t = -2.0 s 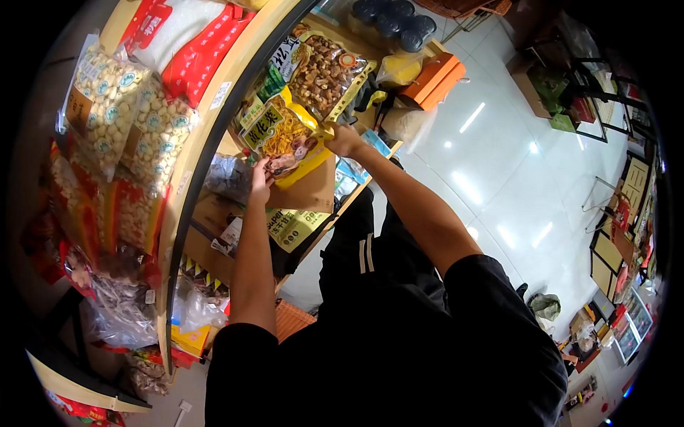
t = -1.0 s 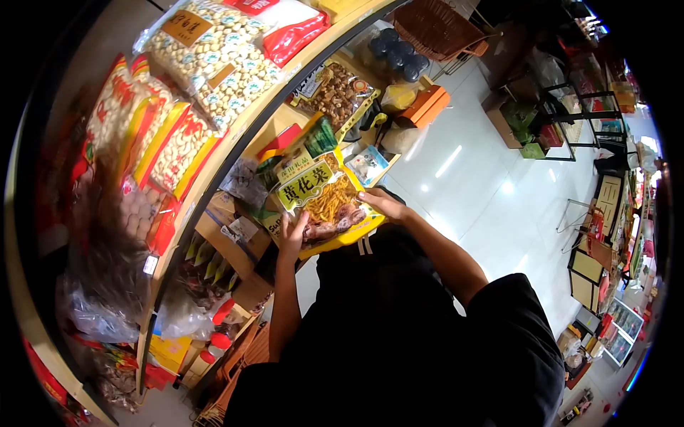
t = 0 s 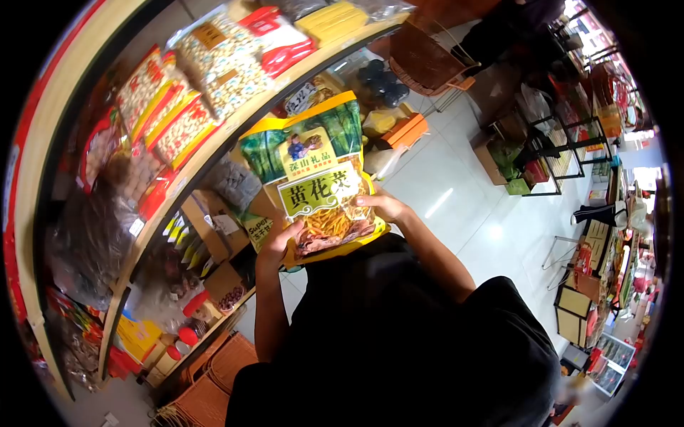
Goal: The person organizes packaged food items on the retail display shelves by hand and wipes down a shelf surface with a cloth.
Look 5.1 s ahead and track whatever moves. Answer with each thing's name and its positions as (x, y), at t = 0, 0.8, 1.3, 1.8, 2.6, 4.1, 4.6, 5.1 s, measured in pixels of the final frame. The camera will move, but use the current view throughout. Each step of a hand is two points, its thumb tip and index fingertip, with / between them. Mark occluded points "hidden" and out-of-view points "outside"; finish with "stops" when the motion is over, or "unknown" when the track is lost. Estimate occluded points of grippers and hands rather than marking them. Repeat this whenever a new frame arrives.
yellow and green bag of dried daylily: (313, 181) (460, 183) (472, 191) (470, 189) outside outside hidden hidden
left hand: (300, 219)/(297, 202) (439, 228)/(430, 202) (453, 234)/(435, 207) (450, 246)/(437, 214) unknown
right hand: (357, 201)/(347, 175) (499, 219)/(478, 185) (512, 219)/(489, 191) (518, 218)/(511, 176) (518, 52)/outside unknown

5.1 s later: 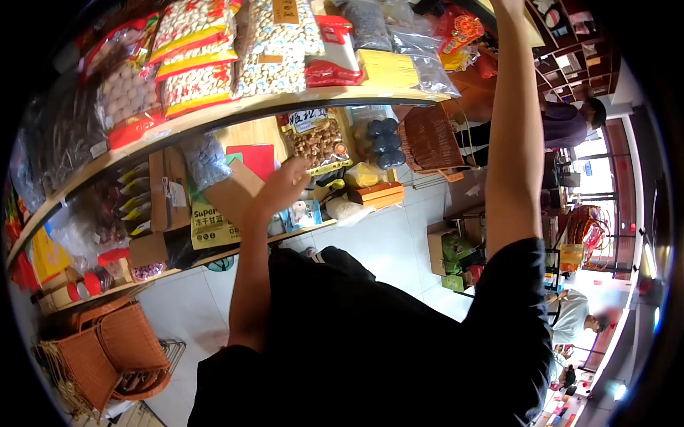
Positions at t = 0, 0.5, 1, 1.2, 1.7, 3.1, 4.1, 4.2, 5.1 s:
bag of dried Agaricus blazei mushrooms: (316, 139) (316, 139) (324, 135) (321, 136) (317, 131) (360, 177) (412, 178) (413, 177) (492, 133)

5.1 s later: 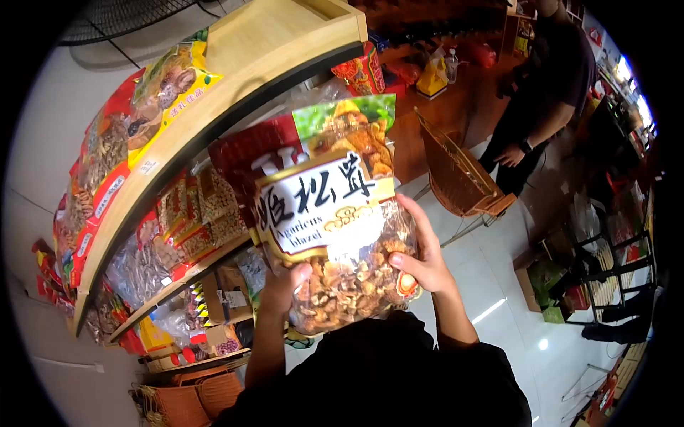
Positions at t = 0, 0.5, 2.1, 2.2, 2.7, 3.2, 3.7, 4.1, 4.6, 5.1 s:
bag of dried Agaricus blazei mushrooms: (326, 213) (299, 86) hidden hidden hidden hidden hidden hidden hidden hidden
gray and yellow cleaning cloth: (339, 263) (339, 263) (339, 263) (339, 263) (339, 263) (331, 262) (329, 262) (318, 214) (314, 241) (285, 217)
left hand: (310, 268)/(308, 245) (228, 71)/(233, 69) unknown
right hand: (390, 257)/(400, 195) (363, 44)/(355, 19) unknown

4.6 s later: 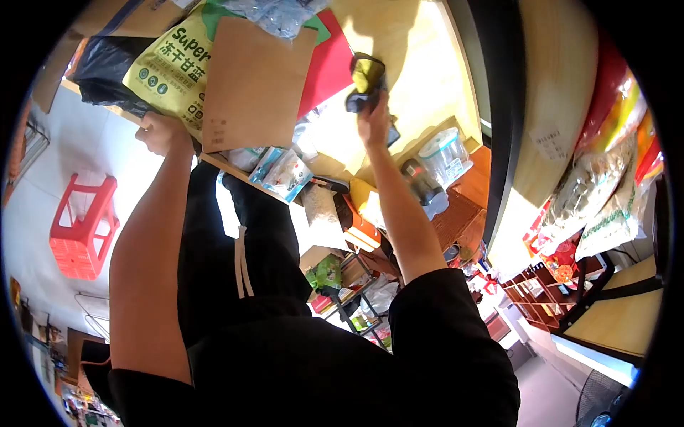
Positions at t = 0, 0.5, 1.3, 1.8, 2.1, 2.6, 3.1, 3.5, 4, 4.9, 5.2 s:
gray and yellow cleaning cloth: (369, 88) (411, 33) (374, 77) (386, 126) (361, 111) (373, 119) (340, 131) (352, 117) stops
left hand: (144, 117)/(151, 127) (144, 117)/(150, 127) (144, 117)/(149, 128) (144, 117)/(149, 127) (144, 117)/(150, 127) (143, 117)/(150, 126) (144, 117)/(152, 127) (145, 117)/(153, 123) (147, 116)/(152, 125) (157, 211)/(163, 200) (165, 149)/(171, 142)
right hand: (371, 100)/(387, 89) (406, 41)/(417, 30) (383, 95)/(390, 84) (386, 129)/(383, 118) (372, 117)/(370, 114) (374, 124)/(383, 122) (339, 141)/(340, 129) (352, 130)/(358, 117) (347, 152)/(365, 127) outside outside

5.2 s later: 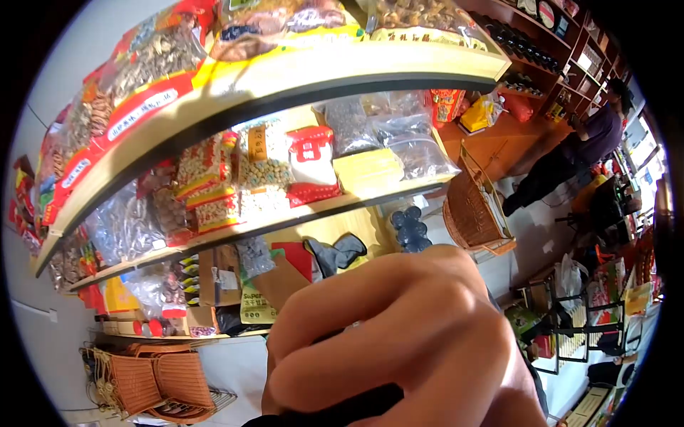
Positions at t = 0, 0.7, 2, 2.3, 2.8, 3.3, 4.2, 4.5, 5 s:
bag of dried Agaricus blazei mushrooms: (419, 19) (404, 3) (426, 1) outside (537, 96) (447, 254) (360, 321) (338, 316) (301, 296)
left hand: (278, 334)/(281, 332) (303, 192)/(307, 175) outside outside (548, 92)/(500, 22) (441, 349)/(450, 314) (341, 342)/(331, 328) (317, 333)/(309, 318) (283, 316)/(276, 303)
right hand: (334, 382)/(306, 374) (466, 9)/(471, 1) (479, 9)/(477, 2) (512, 12)/(501, 3) (601, 156)/(606, 144) (488, 294)/(480, 250) (374, 311)/(379, 294) (351, 310)/(358, 295) (315, 301)/(321, 285)

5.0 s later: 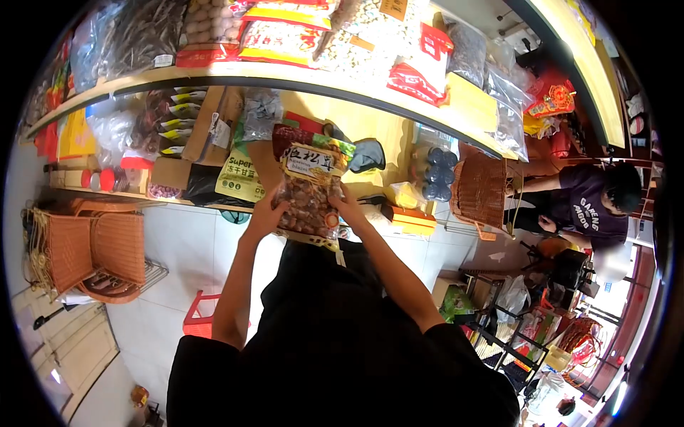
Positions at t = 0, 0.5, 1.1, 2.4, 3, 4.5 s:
bag of dried Agaricus blazei mushrooms: (311, 184) (256, 164) (258, 167) (300, 181) stops
left hand: (286, 201)/(281, 182) (239, 182)/(233, 165) (243, 191)/(223, 181) (445, 83)/(468, 46) unknown
right hand: (329, 196)/(337, 181) (277, 177)/(285, 155) (311, 209)/(307, 204) unknown

